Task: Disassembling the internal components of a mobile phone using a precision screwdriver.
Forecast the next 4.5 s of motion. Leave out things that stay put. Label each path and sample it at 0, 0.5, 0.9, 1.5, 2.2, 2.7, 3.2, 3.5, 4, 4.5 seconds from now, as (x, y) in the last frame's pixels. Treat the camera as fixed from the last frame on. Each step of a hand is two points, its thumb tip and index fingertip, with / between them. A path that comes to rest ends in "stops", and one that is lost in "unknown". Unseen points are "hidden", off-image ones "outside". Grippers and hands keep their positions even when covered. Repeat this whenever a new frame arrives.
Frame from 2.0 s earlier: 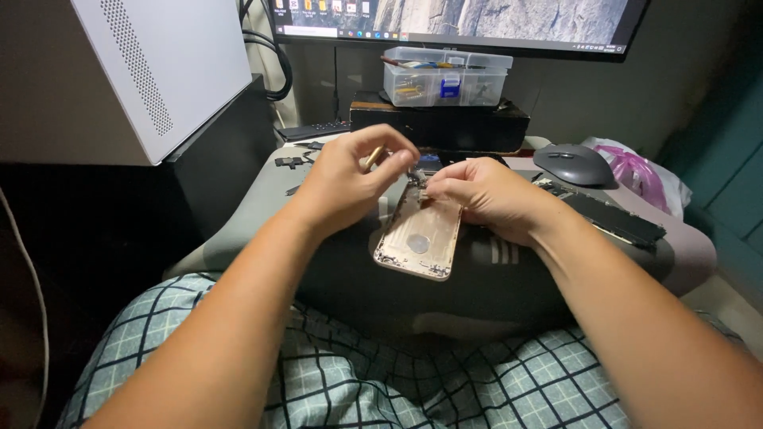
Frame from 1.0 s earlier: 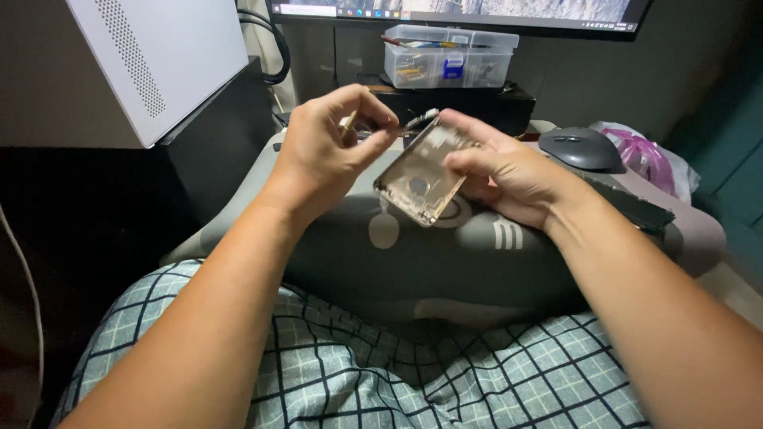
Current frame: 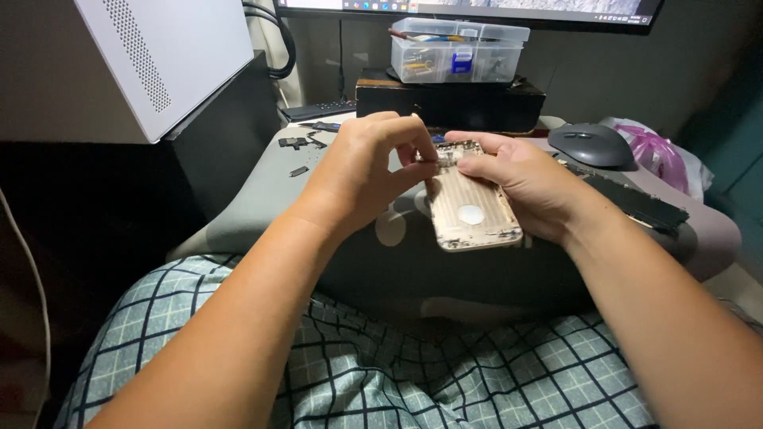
gold phone rear housing: (470, 198) (462, 204) (462, 206) (468, 208) (468, 212) (467, 213) (473, 212) (476, 212) (478, 217) (478, 225)
black flex cable with connector: (441, 158) (444, 154) (443, 154) (445, 157) (447, 158) (450, 160) (452, 158) (455, 157) (446, 163) (438, 174)
left hand: (433, 169)/(435, 159) (426, 165)/(431, 157) (426, 163)/(432, 154) (433, 166)/(437, 155) (437, 162)/(439, 151) (436, 169)/(435, 160) (441, 163)/(439, 156) (449, 168)/(446, 163) (438, 147)/(438, 152) (438, 161)/(438, 166)
right hand: (458, 170)/(449, 143) (448, 176)/(445, 145) (446, 175)/(441, 146) (461, 156)/(445, 144) (461, 164)/(443, 151) (458, 162)/(442, 153) (457, 162)/(443, 153) (459, 160)/(445, 151) (463, 154)/(455, 138) (456, 162)/(450, 147)

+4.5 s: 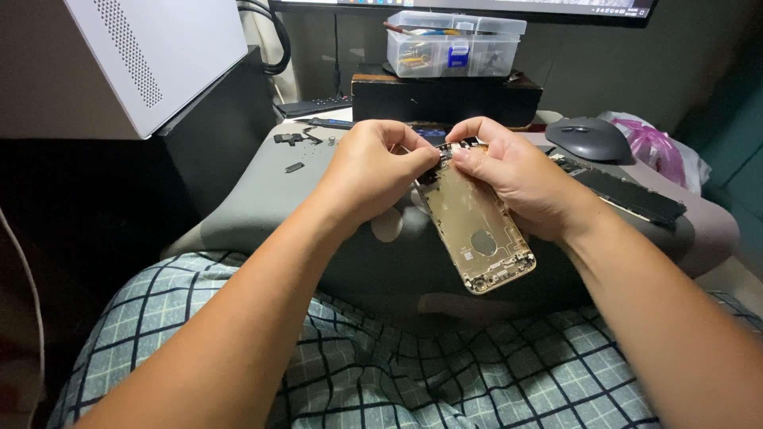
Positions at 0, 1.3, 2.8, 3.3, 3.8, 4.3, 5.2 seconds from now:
gold phone rear housing: (475, 219) (452, 143) (485, 201) (465, 116) (446, 181) (433, 190) (432, 189)
gold precision screwdriver: hidden hidden hidden hidden hidden (327, 124) (285, 113)
black flex cable with connector: (434, 168) (413, 146) (428, 171) (416, 141) (461, 206) (458, 207) (447, 195)
left hand: (434, 155)/(434, 159) (399, 131)/(403, 133) (427, 155)/(430, 157) (402, 132)/(390, 143) (290, 94)/(320, 65) (311, 112)/(315, 67) (288, 103)/(261, 77)
right hand: (451, 156)/(446, 141) (470, 141)/(484, 104) (426, 170)/(434, 167) (508, 109)/(555, 81) (450, 156)/(446, 142) (437, 143)/(435, 149) (398, 208)/(412, 194)

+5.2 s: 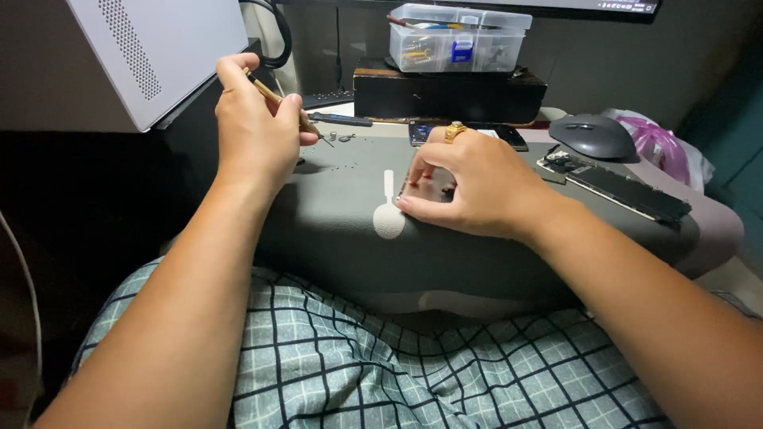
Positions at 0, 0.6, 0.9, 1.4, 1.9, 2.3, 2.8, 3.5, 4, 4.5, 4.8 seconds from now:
gold precision screwdriver: (286, 107) (313, 121) (316, 118) (365, 120) (368, 121) (368, 122) (366, 116) (392, 125) (397, 128) (404, 131) (403, 132)
left hand: (288, 97)/(262, 71) (317, 114)/(299, 88) (319, 109)/(299, 80) (370, 111)/(349, 75) (372, 112)/(350, 76) (373, 112)/(352, 75) (374, 103)/(351, 56) (411, 118)/(401, 69) (412, 124)/(405, 75) (415, 106)/(423, 63) (413, 102)/(423, 61)
right hand: (400, 205)/(414, 191) (417, 149)/(418, 159) (416, 143)/(414, 153) (410, 168)/(410, 162) (412, 165)/(417, 167) (412, 166)/(417, 167) (446, 150)/(422, 153) (441, 158)/(419, 158) (440, 159)/(419, 159) (434, 163)/(414, 160) (434, 161)/(412, 161)

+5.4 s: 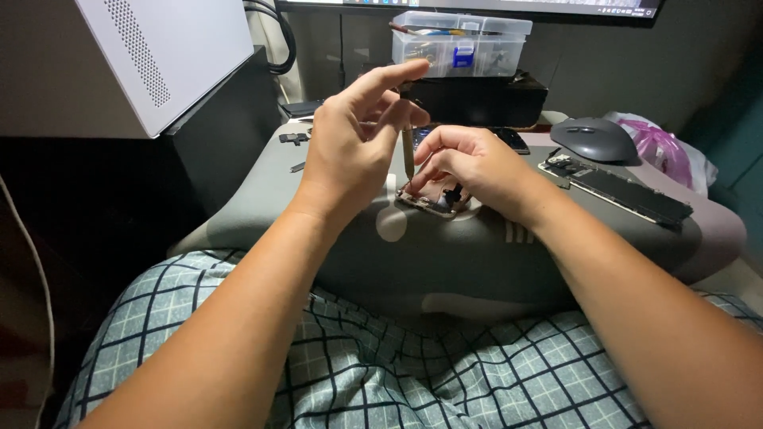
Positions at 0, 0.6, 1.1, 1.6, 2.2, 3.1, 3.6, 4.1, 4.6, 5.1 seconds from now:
gold precision screwdriver: (407, 135) (384, 129) hidden hidden hidden (380, 92) (343, 96) (308, 100) (273, 104) (328, 115)
phone logic board: (557, 182) (557, 182) (529, 177) (506, 174) (526, 117) (444, 142) (450, 136) (515, 164) hidden hidden
left hand: (408, 106)/(425, 64) (377, 92)/(375, 38) (409, 184)/(419, 188) (446, 226)/(407, 214) (456, 220)/(414, 213) (413, 140)/(404, 130) (405, 124)/(394, 122) (296, 97)/(326, 88) (246, 75)/(254, 38) (293, 165)/(295, 169)
right hand: (435, 165)/(415, 166) (426, 153)/(427, 163) (444, 217)/(417, 189) (503, 176)/(512, 182) (532, 114)/(509, 120) (448, 159)/(437, 151) (456, 150)/(448, 138) (518, 164)/(519, 150) (475, 154)/(466, 155) (474, 171)/(447, 166)

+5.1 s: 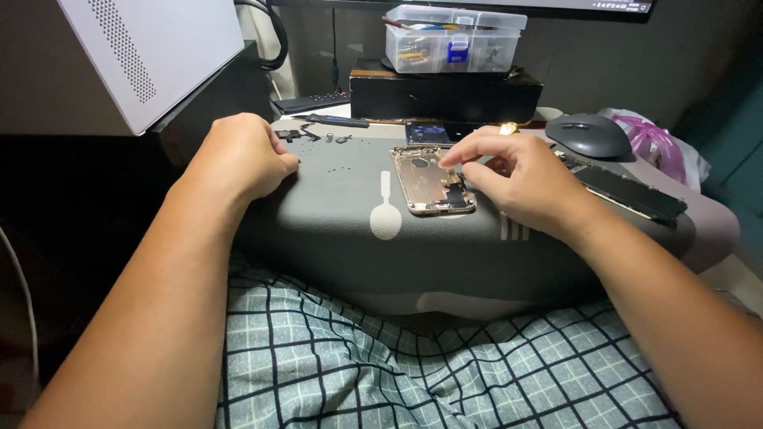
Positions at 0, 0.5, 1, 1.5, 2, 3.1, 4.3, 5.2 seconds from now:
gold precision screwdriver: (320, 109) (375, 120) (333, 96) (286, 69) (288, 70) (270, 108) (276, 119) (338, 123)
small dark metal bracket: (292, 166) (410, 171) (414, 186) (417, 200) (417, 200) (418, 201) (405, 201) (408, 201)
left hand: (285, 161)/(287, 165) (404, 176)/(401, 177) (422, 191)/(413, 200) (308, 93)/(344, 93) (311, 99)/(346, 91) (269, 101)/(236, 34) (263, 101)/(251, 80) (325, 108)/(313, 91)
right hand: (469, 165)/(442, 161) (447, 175)/(423, 179) (436, 182)/(421, 183) (426, 199)/(425, 201) (423, 198)/(430, 203) (425, 200)/(435, 209) (410, 203)/(419, 210) (398, 168)/(399, 165)

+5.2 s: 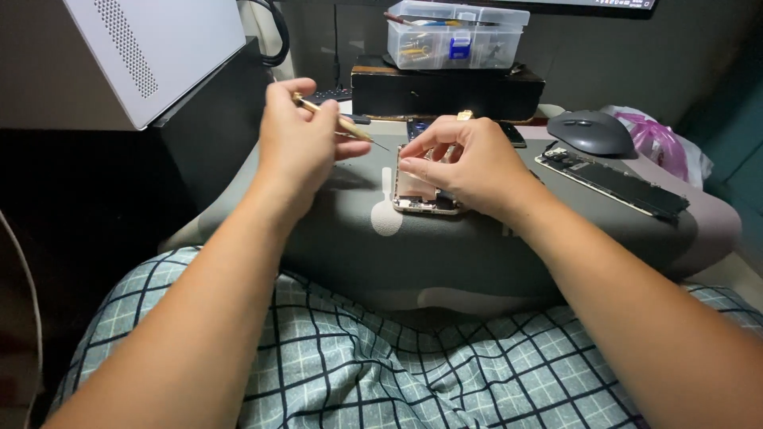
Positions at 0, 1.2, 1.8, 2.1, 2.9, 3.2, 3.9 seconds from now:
gold precision screwdriver: (340, 120) (360, 126) (357, 125) (356, 122) (364, 122) (337, 105) (263, 91)
left hand: (327, 105)/(315, 88) (354, 107)/(340, 87) (350, 106)/(331, 82) (349, 105)/(336, 82) (356, 103)/(343, 75) (332, 90)/(314, 55) (259, 68)/(225, 46)
right hand: (400, 165)/(401, 163) (398, 169)/(410, 175) (406, 170)/(407, 166) (401, 165)/(407, 169) (401, 166)/(412, 170) (451, 108)/(447, 105) (442, 126)/(430, 135)

